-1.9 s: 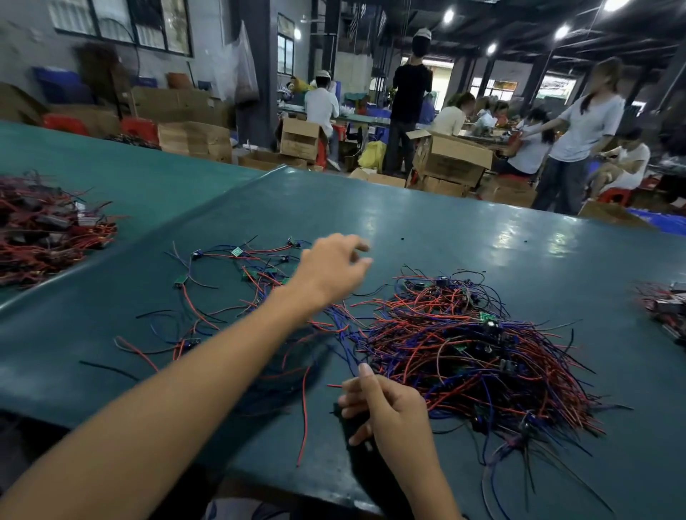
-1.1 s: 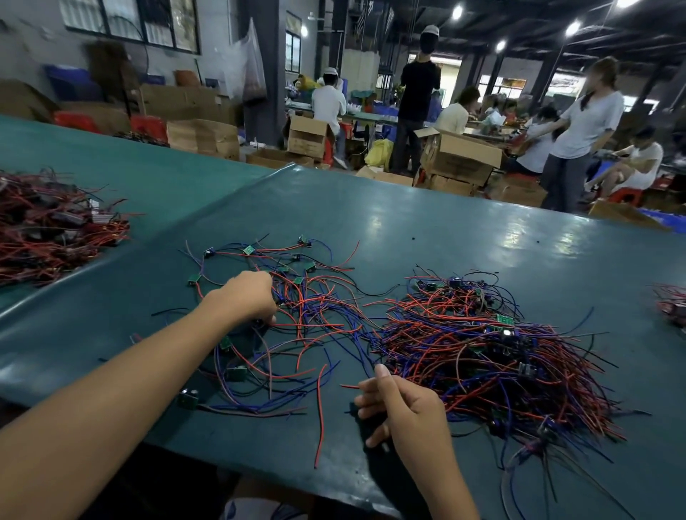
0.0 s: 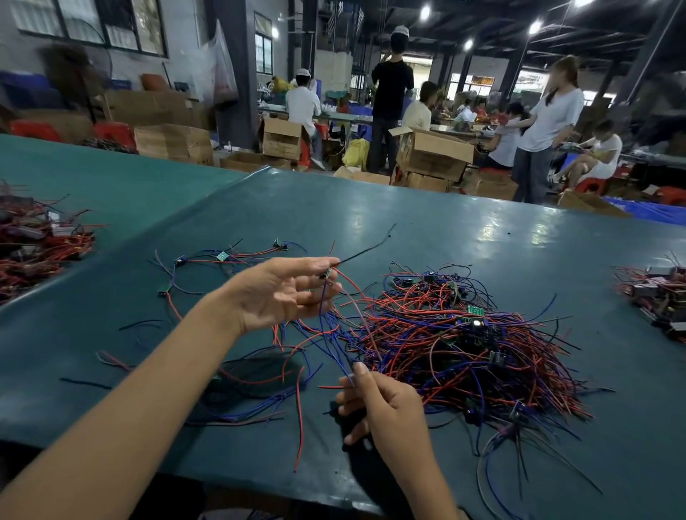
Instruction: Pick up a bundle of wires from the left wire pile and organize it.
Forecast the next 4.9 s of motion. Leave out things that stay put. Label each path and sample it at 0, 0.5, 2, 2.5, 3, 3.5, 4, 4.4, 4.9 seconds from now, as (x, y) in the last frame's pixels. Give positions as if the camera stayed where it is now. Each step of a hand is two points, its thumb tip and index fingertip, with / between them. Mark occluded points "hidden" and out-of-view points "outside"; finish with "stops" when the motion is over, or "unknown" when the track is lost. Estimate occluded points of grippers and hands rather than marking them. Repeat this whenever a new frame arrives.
small circuit board with red, blue and black wires: (325, 276) (333, 340) (335, 330) (337, 332) (326, 321) (316, 315) (323, 321) (319, 322) (311, 316)
left hand: (330, 271)/(344, 268) (337, 333)/(344, 328) (336, 337)/(340, 334) (337, 340)/(340, 338) (324, 318)/(331, 320) (312, 306)/(333, 308) (319, 313)/(336, 317) (314, 312)/(327, 317) (305, 305)/(320, 308)
right hand: (356, 369)/(339, 386) (349, 341)/(326, 348) (349, 257)/(349, 266) (365, 254)/(380, 266) (380, 231)/(379, 240) (315, 323)/(305, 346) (317, 326)/(311, 349) (322, 359)/(330, 391) (347, 396)/(345, 428)

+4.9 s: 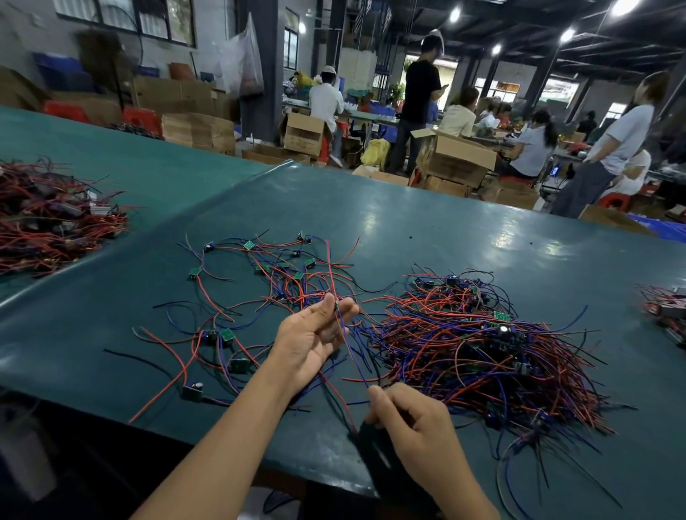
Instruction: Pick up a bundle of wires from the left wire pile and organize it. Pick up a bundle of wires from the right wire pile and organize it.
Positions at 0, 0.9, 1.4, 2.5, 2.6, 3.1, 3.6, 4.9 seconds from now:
small circuit board with red, blue and black wires: (338, 309) (335, 296) (353, 316) (462, 283) (462, 283) (462, 283) (462, 283) hidden
small circuit board with red, blue and black wires: (239, 365) (239, 365) (239, 365) (239, 365) (239, 365) (239, 365) (243, 355) (337, 265)
left hand: (334, 297)/(345, 302) (334, 297)/(349, 296) (357, 312)/(350, 311) (402, 275)/(403, 266) (346, 295)/(348, 288) (305, 323)/(306, 321) (270, 351)/(274, 343) (343, 279)/(344, 255)
right hand: (374, 389)/(369, 421) (407, 374)/(387, 379) (399, 377)/(384, 383) (393, 376)/(382, 386) (394, 377)/(381, 386) stops

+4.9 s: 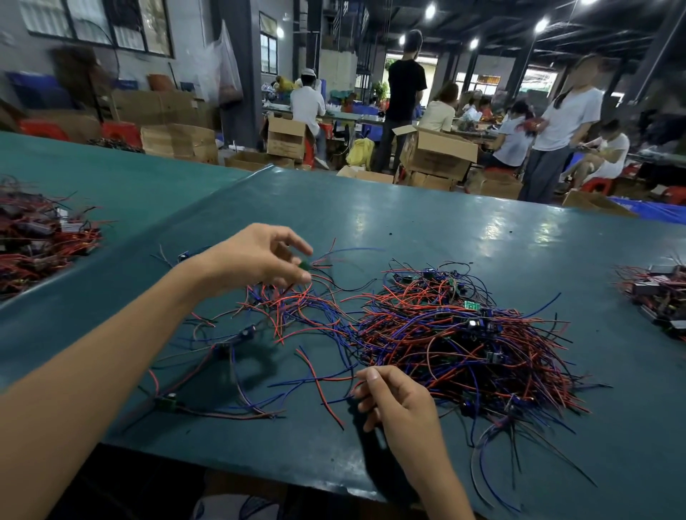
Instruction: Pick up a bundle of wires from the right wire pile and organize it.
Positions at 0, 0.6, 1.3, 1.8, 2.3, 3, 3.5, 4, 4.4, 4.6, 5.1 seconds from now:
small circuit board with red, blue and black wires: (303, 266) (341, 326) (346, 332) (352, 335) (352, 334) (339, 324) (340, 328) (328, 325) (324, 323) (325, 321) (333, 319)
left hand: (310, 279)/(311, 255) (343, 323)/(360, 325) (348, 337)/(359, 341) (351, 331)/(360, 341) (351, 328)/(361, 339) (335, 313)/(343, 315) (339, 314)/(351, 326) (331, 312)/(337, 323) (325, 308)/(331, 318) (325, 306)/(329, 315) (330, 313)/(333, 319)
right hand: (370, 374)/(355, 384) (371, 327)/(353, 328) (336, 320)/(352, 335) (352, 284)/(366, 298) (368, 265)/(378, 279) (359, 309)/(353, 330) (329, 343)/(320, 355) (329, 374)/(327, 388) (343, 412)/(341, 424) (370, 399)/(367, 420) (400, 378)/(389, 372)

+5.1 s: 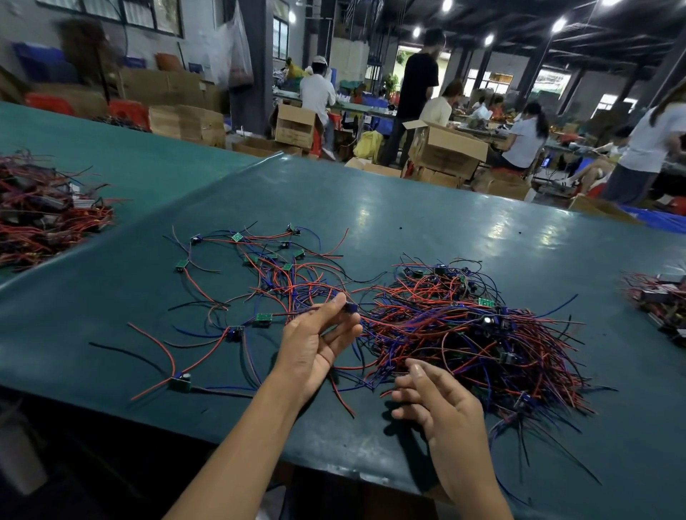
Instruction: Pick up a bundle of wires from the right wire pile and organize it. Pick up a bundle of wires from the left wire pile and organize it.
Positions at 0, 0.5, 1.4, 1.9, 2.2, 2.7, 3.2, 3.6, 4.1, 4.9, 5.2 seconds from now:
small circuit board with red, blue and black wires: (350, 308) (356, 314) (357, 324) (336, 317) (357, 312) (472, 303) hidden hidden hidden hidden hidden
small green circuit board with wires: (263, 318) (263, 318) (263, 318) (263, 318) (263, 318) (263, 318) (263, 318) (279, 300) (336, 243) (348, 312) (353, 312)
left hand: (348, 302)/(349, 309) (338, 293)/(350, 318) (339, 293)/(361, 302) (319, 287)/(335, 290) (344, 288)/(359, 291) (426, 291)/(425, 296) (298, 291)/(295, 286) (275, 307)/(277, 297) (333, 247)/(348, 256) (348, 310)/(354, 316) (353, 303)/(359, 317)
right hand: (415, 369)/(404, 363) (407, 379)/(394, 373) (398, 379)/(400, 352) (354, 352)/(356, 342) (401, 344)/(398, 351) (534, 308)/(524, 303) (452, 301)/(429, 274) (343, 361)/(332, 351) (360, 352)/(348, 338) (343, 282)/(346, 302) (347, 295)/(356, 306)

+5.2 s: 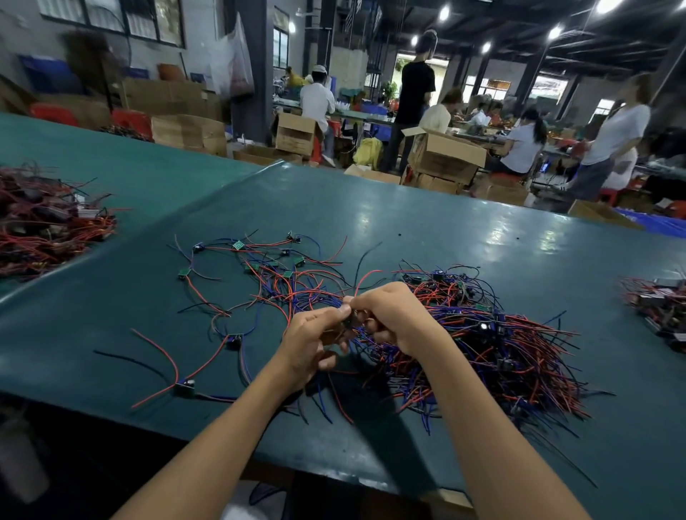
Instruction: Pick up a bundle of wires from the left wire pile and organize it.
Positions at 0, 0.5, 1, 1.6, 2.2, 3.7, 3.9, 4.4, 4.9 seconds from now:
small green circuit board with wires: (352, 318) (349, 328) (348, 331) (337, 309) (328, 309) (305, 276) (321, 284) (364, 316) (456, 267)
left hand: (351, 310)/(357, 323) (353, 317)/(357, 335) (349, 318)/(355, 339) (337, 297)/(353, 310) (326, 300)/(338, 313) (306, 286)/(317, 275) (322, 296)/(323, 277) (344, 314)/(349, 307) (450, 270)/(441, 283)
right hand: (345, 302)/(354, 313) (378, 259)/(375, 272) (385, 252)/(372, 258) (321, 326)/(319, 346) (340, 362)/(336, 383) (368, 367)/(360, 396) (369, 367)/(360, 397) (367, 367)/(359, 392) (369, 366)/(362, 397)

